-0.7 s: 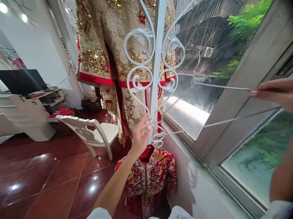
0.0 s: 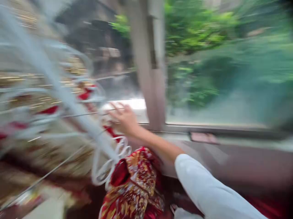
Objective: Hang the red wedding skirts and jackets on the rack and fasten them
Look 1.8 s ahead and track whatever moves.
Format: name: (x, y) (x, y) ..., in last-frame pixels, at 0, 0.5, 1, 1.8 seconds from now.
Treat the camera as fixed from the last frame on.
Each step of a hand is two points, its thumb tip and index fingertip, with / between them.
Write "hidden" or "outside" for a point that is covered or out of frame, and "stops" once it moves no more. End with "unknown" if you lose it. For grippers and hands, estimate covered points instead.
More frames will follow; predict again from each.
right hand: (113, 123)/(109, 118) outside unknown

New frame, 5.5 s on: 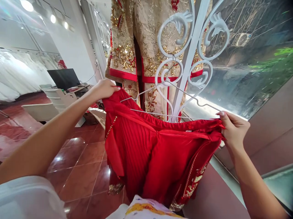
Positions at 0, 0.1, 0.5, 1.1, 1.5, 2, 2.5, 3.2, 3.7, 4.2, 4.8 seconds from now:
white wire hanger: (172, 100) (172, 100) (172, 100) (172, 102) (168, 101) (167, 97) stops
red pleated wedding skirt: (158, 155) (157, 155) (165, 155) (169, 154) (170, 153) (163, 146) (164, 140) (166, 140) (164, 137) (167, 139) (159, 134)
right hand: (219, 114)/(216, 115) (219, 114)/(215, 115) (222, 110)/(217, 113) (243, 104)/(245, 106) (219, 98)/(217, 100) (205, 110)/(213, 98) (175, 145)/(179, 143) (176, 165)/(178, 162) (176, 172)/(176, 163) (158, 167)/(156, 168) (165, 173)/(164, 173)

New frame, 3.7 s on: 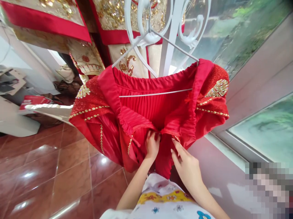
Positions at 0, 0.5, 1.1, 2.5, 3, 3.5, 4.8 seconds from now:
red pleated wedding skirt: (153, 119) (156, 120) (147, 116) (143, 117) (144, 117) (142, 121) (160, 131)
left hand: (158, 135)/(158, 133) (152, 151)/(153, 151) (153, 151)/(153, 153) (150, 155)/(152, 154) (151, 154)/(152, 155) (147, 148)/(148, 152) (142, 140)/(143, 139)
right hand: (175, 151)/(172, 141) (154, 149)/(153, 151) (164, 155)/(162, 155) (154, 156)/(152, 155) (152, 152)/(152, 158) (149, 122)/(146, 130) (144, 145)/(146, 148)

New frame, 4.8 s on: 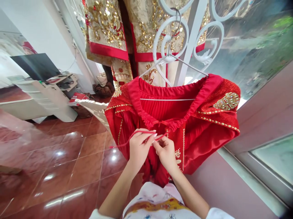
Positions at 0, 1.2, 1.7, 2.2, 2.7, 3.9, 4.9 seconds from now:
red pleated wedding skirt: (167, 131) (167, 131) (166, 131) (161, 133) stops
left hand: (151, 135)/(152, 135) (91, 136)/(94, 133) (134, 111)/(129, 120) (152, 114)/(146, 108) (166, 123)/(164, 118) (173, 103)/(175, 104) (141, 88)/(143, 87)
right hand: (152, 140)/(153, 143) (156, 140)/(156, 143) (186, 124)/(181, 127) (184, 109)/(192, 112) (182, 117)/(177, 121) (182, 104)/(172, 105) (174, 114)/(167, 115)

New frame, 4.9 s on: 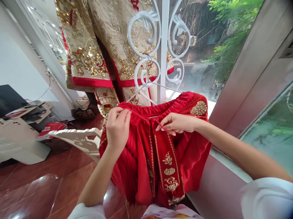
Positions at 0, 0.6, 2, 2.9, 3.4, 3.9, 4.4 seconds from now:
red pleated wedding skirt: (156, 149) (157, 150) (157, 148) (164, 131) stops
left hand: (129, 112)/(131, 111) (149, 121)/(150, 121) (145, 123)/(140, 124) unknown
right hand: (163, 130)/(157, 132) (154, 121)/(147, 118) (165, 119)/(166, 117) (225, 200)/(218, 189) unknown

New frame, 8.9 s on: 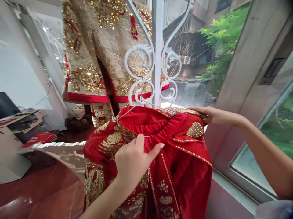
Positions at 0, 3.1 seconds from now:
red jacket with gold phoenix embroidery: (121, 155) (160, 149)
left hand: (158, 139)/(146, 143) (147, 146)/(150, 144)
right hand: (196, 116)/(186, 109) (202, 131)/(196, 122)

